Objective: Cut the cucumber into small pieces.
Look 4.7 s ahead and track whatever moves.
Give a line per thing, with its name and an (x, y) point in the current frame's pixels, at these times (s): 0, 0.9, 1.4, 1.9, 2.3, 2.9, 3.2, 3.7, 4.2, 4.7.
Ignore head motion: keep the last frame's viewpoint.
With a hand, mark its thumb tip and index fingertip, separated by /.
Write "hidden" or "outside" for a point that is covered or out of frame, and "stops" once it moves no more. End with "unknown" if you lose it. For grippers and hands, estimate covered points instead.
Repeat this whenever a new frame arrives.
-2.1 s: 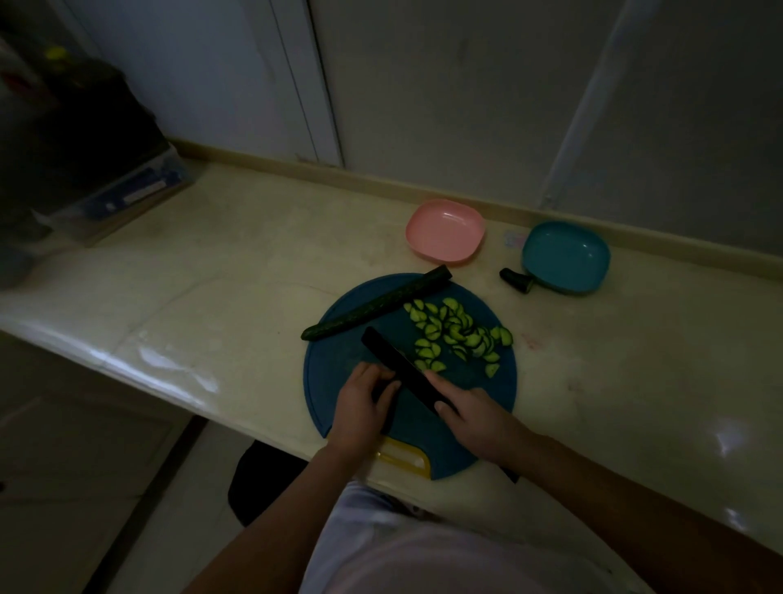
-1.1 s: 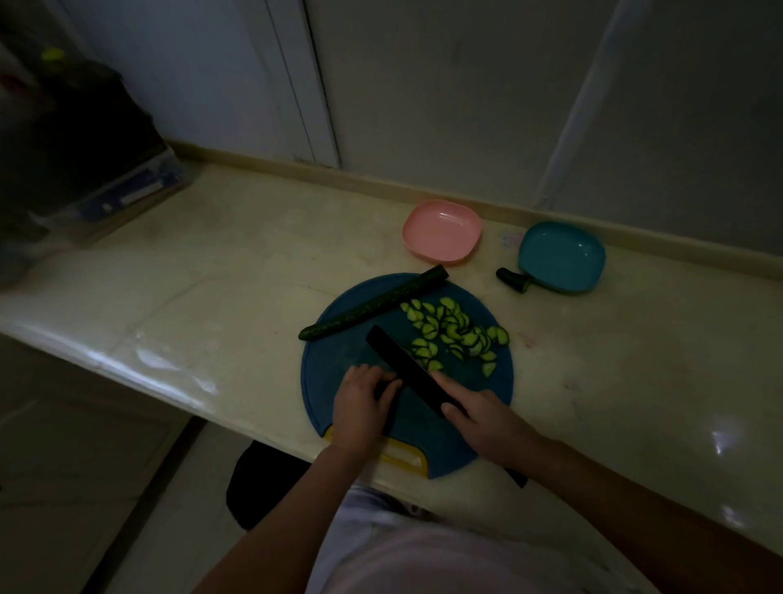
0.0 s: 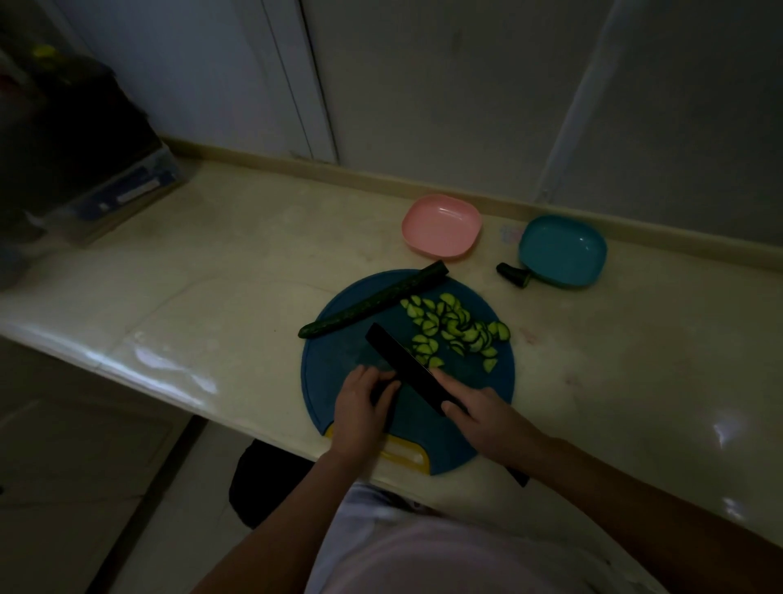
right hand: (441, 397)/(429, 358) (439, 400)/(428, 359) (437, 398)/(425, 358) (441, 398)/(431, 359) (439, 403)/(427, 363) (426, 398)/(412, 360) (436, 401)/(424, 361) (436, 403)/(423, 365) (434, 400)/(421, 362) (436, 408)/(425, 368)

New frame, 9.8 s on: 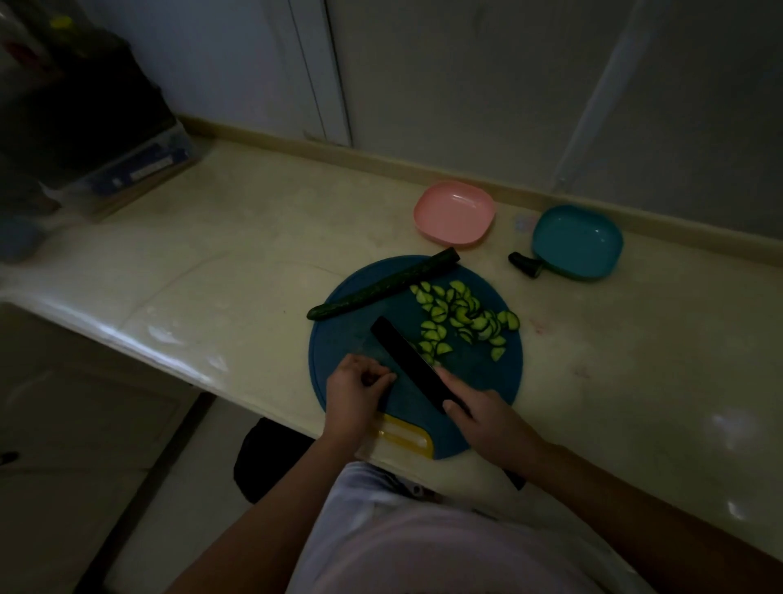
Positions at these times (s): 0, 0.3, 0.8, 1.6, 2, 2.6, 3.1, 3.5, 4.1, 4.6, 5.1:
black kitchen knife: (429, 385) (424, 385) (419, 383) (474, 326) (489, 323) (479, 325) (518, 318) (521, 310) (500, 324) (469, 392) (459, 333)
long dark green cucumber half: (384, 285) (384, 285) (384, 285) (384, 285) (384, 285) (384, 285) (384, 285) (384, 285) (381, 285) (364, 275) (384, 339)
pile of cucumber slices: (460, 317) (460, 317) (460, 317) (460, 317) (463, 310) (456, 308) (463, 312) (453, 319) (453, 319) (453, 319) (450, 300)
left hand: (391, 375)/(386, 375) (394, 375)/(384, 380) (394, 374)/(362, 382) (421, 339)/(423, 343) (472, 356)/(453, 271) (467, 366)/(473, 291) (446, 342)/(451, 292) (412, 313)/(414, 297) (396, 289)/(407, 269) (375, 278)/(390, 247) (382, 352)/(412, 329)
right hand: (441, 397)/(433, 354) (437, 397)/(426, 357) (433, 394)/(419, 356) (486, 346)/(480, 315) (522, 328)/(506, 289) (496, 322)/(487, 293) (570, 376)/(565, 326) (534, 330)/(562, 306) (529, 358)/(548, 366) (493, 401)/(510, 413) (480, 341)/(497, 353)

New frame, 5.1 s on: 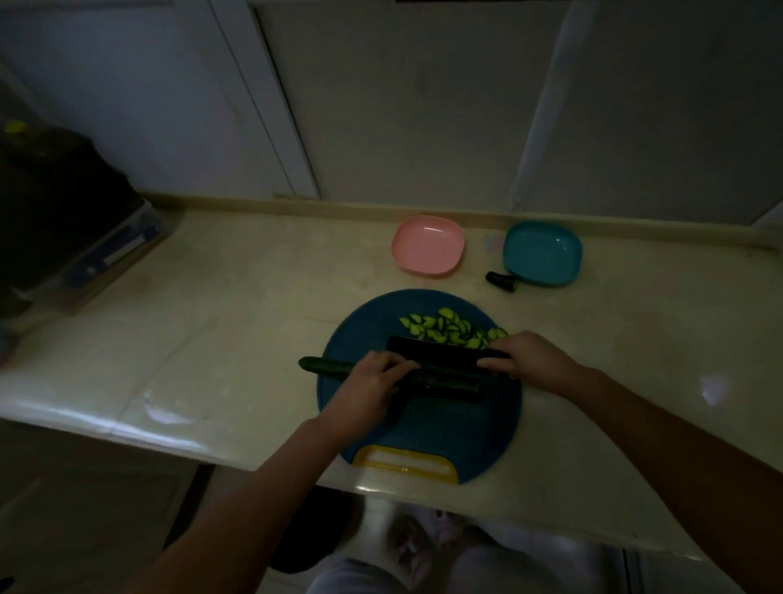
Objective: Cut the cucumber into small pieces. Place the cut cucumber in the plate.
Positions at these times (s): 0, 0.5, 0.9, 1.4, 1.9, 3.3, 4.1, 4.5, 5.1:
black kitchen knife: (458, 358) (509, 344) (550, 330) (533, 330) (526, 361) (520, 398) (508, 378) (511, 373) (502, 372)
long dark green cucumber half: (389, 377) (405, 393) stops
pile of cucumber slices: (445, 332) (444, 341) (440, 331) (438, 330) (422, 322) (419, 329) stops
left hand: (390, 390)/(414, 363) (443, 378)/(437, 358) (514, 364)/(515, 309) (456, 350)/(463, 337) (467, 372)/(466, 349) (472, 400)/(480, 365) (484, 376)/(484, 363) (488, 373)/(481, 370) (484, 373)/(480, 368)
right hand: (478, 362)/(496, 369) (534, 366)/(549, 390) (575, 353)/(580, 378) (556, 351)/(562, 375) (548, 384)/(557, 410) (530, 419)/(543, 446) (513, 400)/(519, 412) (518, 392)/(524, 408) (509, 397)/(512, 407)

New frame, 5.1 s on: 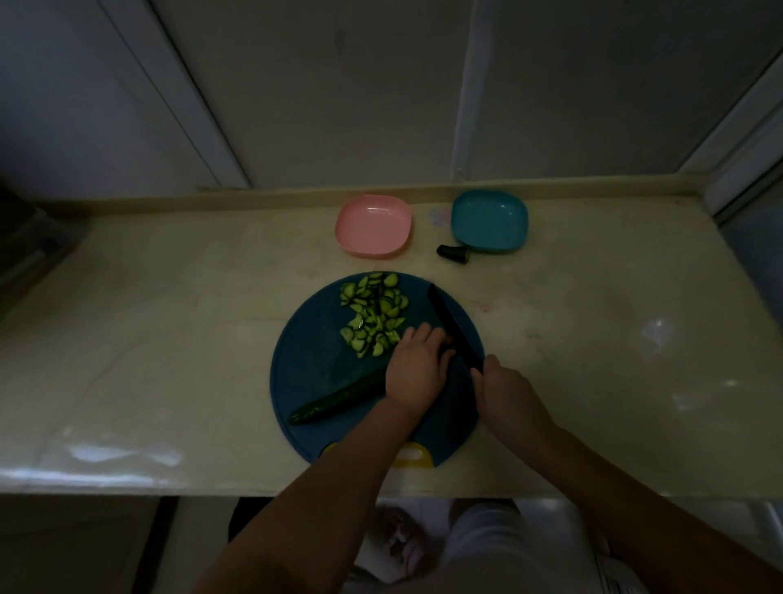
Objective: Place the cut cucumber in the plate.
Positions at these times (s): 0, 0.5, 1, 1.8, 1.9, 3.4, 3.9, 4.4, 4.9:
right hand: (473, 369)/(478, 379) (480, 366)/(490, 381) (482, 369)/(495, 390) (479, 372)/(484, 385) (481, 374)/(487, 388) (478, 373)/(483, 384) stops

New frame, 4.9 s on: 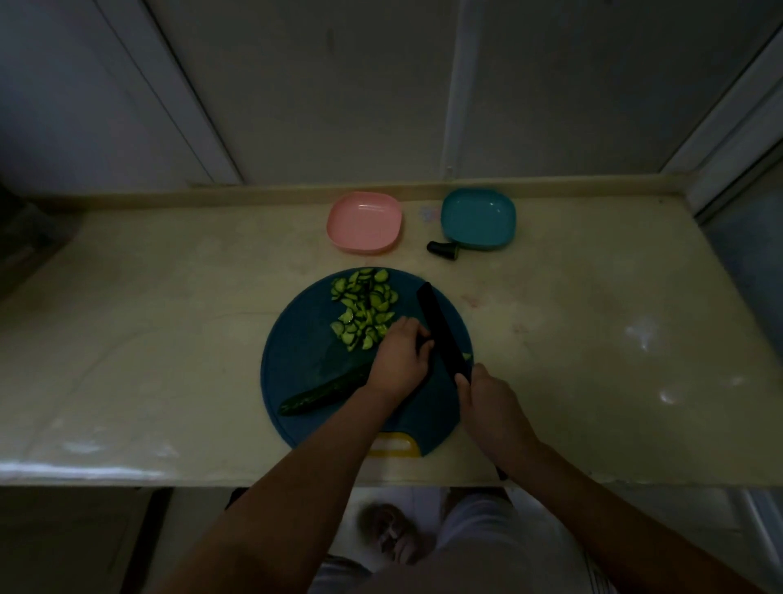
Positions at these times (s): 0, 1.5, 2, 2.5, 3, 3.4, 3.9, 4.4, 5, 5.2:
right hand: (461, 368)/(467, 377) (457, 370)/(464, 383) (452, 364)/(457, 372) (459, 365)/(465, 378) (449, 370)/(454, 382) (452, 373)/(459, 386) (450, 372)/(457, 386) (441, 368)/(446, 377) (452, 373)/(458, 387) (448, 376)/(454, 391)

